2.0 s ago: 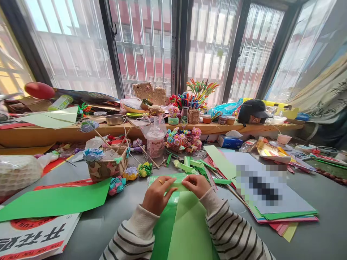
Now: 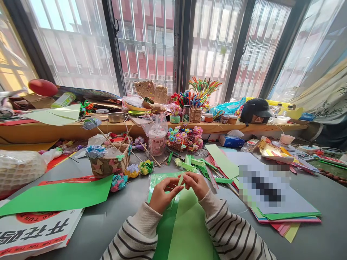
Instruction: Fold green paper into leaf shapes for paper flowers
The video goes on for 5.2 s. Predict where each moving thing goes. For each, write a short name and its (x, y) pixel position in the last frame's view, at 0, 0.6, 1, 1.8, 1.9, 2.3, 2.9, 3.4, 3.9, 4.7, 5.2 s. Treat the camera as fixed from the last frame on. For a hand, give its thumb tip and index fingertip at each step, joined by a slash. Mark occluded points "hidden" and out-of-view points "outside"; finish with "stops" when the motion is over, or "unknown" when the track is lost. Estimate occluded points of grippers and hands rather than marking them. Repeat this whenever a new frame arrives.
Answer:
small light green paper strip: (181, 181) (179, 183) (180, 181) (179, 181) (179, 181) (178, 199) (180, 198) (179, 199) stops
left hand: (182, 187)/(181, 182) (182, 186)/(182, 184) (183, 185)/(183, 184) (182, 186)/(180, 183) (181, 184)/(180, 183) (179, 184)/(179, 186) (176, 181)/(174, 188) (175, 182)/(175, 186) (174, 181)/(168, 190) (177, 182)/(172, 192) (179, 184)/(178, 188)
right hand: (184, 175)/(179, 178) (180, 180)/(178, 181) (182, 179)/(178, 182) (181, 177)/(180, 182) (181, 176)/(182, 184) (181, 179)/(179, 182) (182, 181)/(179, 180) (181, 184)/(175, 181) (180, 186)/(174, 182) (179, 183)/(181, 188) (179, 183)/(183, 187)

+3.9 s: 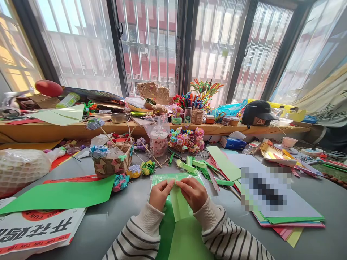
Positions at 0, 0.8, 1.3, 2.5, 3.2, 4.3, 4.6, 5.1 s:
small light green paper strip: (179, 201) (179, 203) (178, 202) (177, 209) (177, 204) (174, 205) (174, 205) (172, 199)
left hand: (175, 182)/(170, 191) (179, 183)/(173, 193) (181, 185)/(180, 190) (184, 193)/(183, 195) (182, 189)/(181, 187) (177, 183)/(176, 185) (177, 183)/(176, 185) (175, 181)/(167, 174)
right hand: (182, 187)/(176, 183) (180, 185)/(183, 190) (181, 184)/(184, 189) (182, 181)/(185, 191) (181, 184)/(180, 185) (180, 188)/(179, 190) stops

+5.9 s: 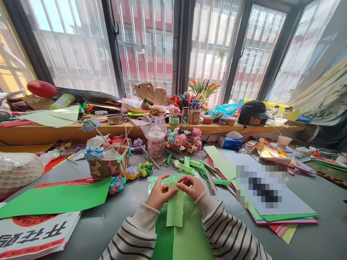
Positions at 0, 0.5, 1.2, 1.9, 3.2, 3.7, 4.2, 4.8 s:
small light green paper strip: (175, 204) (176, 175) (173, 174) stops
left hand: (178, 188)/(170, 176) (174, 182)/(166, 176) (173, 183)/(166, 176) (175, 185)/(166, 176) (178, 188)/(169, 178) (177, 188)/(170, 178) (177, 187)/(169, 179) (175, 185)/(167, 178)
right hand: (178, 185)/(179, 187) (184, 175)/(188, 178) (176, 184)/(179, 190) (177, 189)/(175, 187) (178, 183)/(178, 175) (178, 182)/(178, 187) (178, 181)/(180, 188) (178, 182)/(180, 189)

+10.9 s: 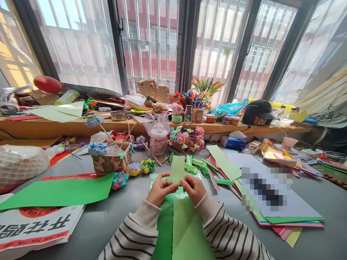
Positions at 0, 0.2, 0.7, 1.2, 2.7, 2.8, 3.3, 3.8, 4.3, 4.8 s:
small light green paper strip: (177, 171) (179, 169) (179, 170) (177, 170) (187, 179) (187, 179) (179, 200) (180, 195) (178, 194) (177, 196)
left hand: (179, 184)/(170, 176) (178, 182)/(168, 175) (179, 184)/(168, 175) (178, 183)/(168, 174) (185, 194)/(175, 183) (185, 195)/(175, 184) (176, 180)/(174, 180) (176, 181)/(176, 182) (174, 180)/(174, 180) (173, 179)/(174, 180)
right hand: (181, 180)/(185, 189) (181, 180)/(182, 189) (183, 178)/(183, 188) (182, 179)/(181, 189) (192, 170)/(189, 174) (194, 169)/(190, 172) (177, 184)/(177, 191) (184, 179)/(182, 178) (183, 183)/(177, 182) (182, 185)/(176, 185)

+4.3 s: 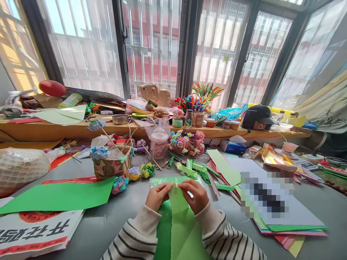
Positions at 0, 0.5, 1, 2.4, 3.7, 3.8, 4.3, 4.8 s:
small light green paper strip: (178, 199) (177, 202) (176, 203) (177, 210) (175, 195) stops
left hand: (175, 185)/(175, 185) (173, 184)/(174, 185) (174, 184)/(173, 186) (177, 188)/(177, 189) (181, 189)/(181, 191) stops
right hand: (184, 188)/(177, 187) (182, 191)/(176, 190) (181, 192)/(175, 192) (178, 192)/(181, 197) (182, 182)/(183, 189) (181, 183)/(182, 189) (180, 185)/(182, 190) (181, 186)/(183, 190)

